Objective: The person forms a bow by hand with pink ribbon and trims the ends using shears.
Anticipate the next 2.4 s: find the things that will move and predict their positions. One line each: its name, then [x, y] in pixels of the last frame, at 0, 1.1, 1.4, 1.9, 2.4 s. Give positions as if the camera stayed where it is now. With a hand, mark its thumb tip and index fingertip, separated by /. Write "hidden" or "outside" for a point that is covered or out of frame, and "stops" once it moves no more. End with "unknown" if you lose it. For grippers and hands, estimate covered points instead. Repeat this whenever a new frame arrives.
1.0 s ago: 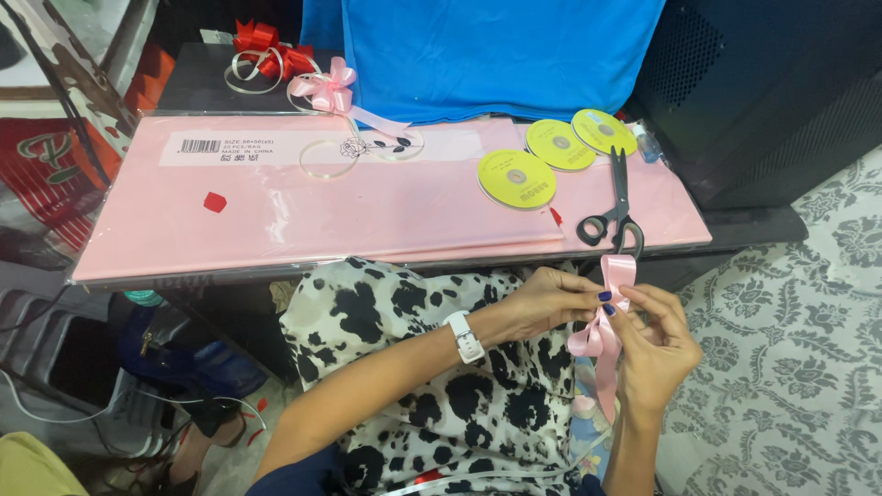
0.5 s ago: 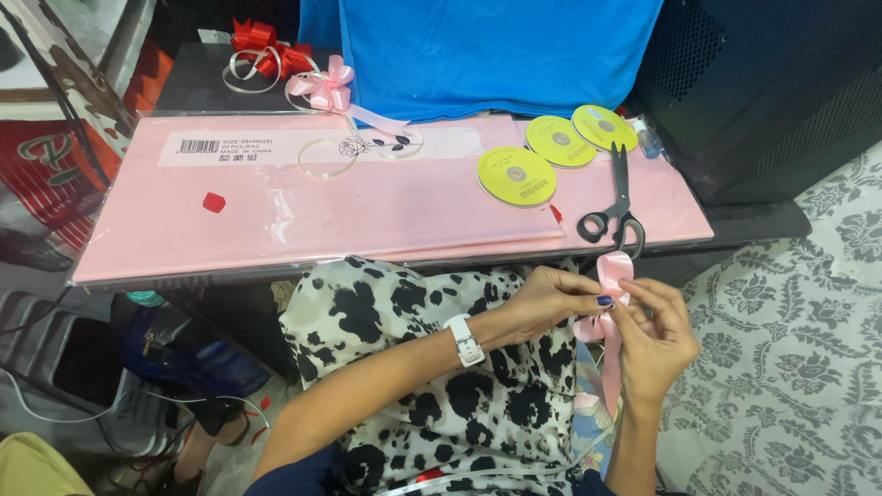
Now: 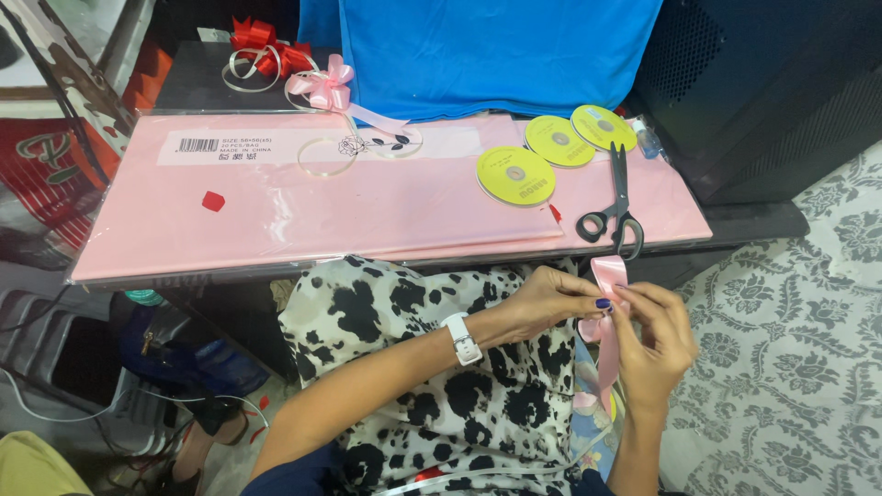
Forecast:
pink ribbon bow: [606, 309] [601, 297] stops
left hand: [609, 305]/[612, 296] [606, 286]/[605, 284] [601, 284]/[601, 283] stops

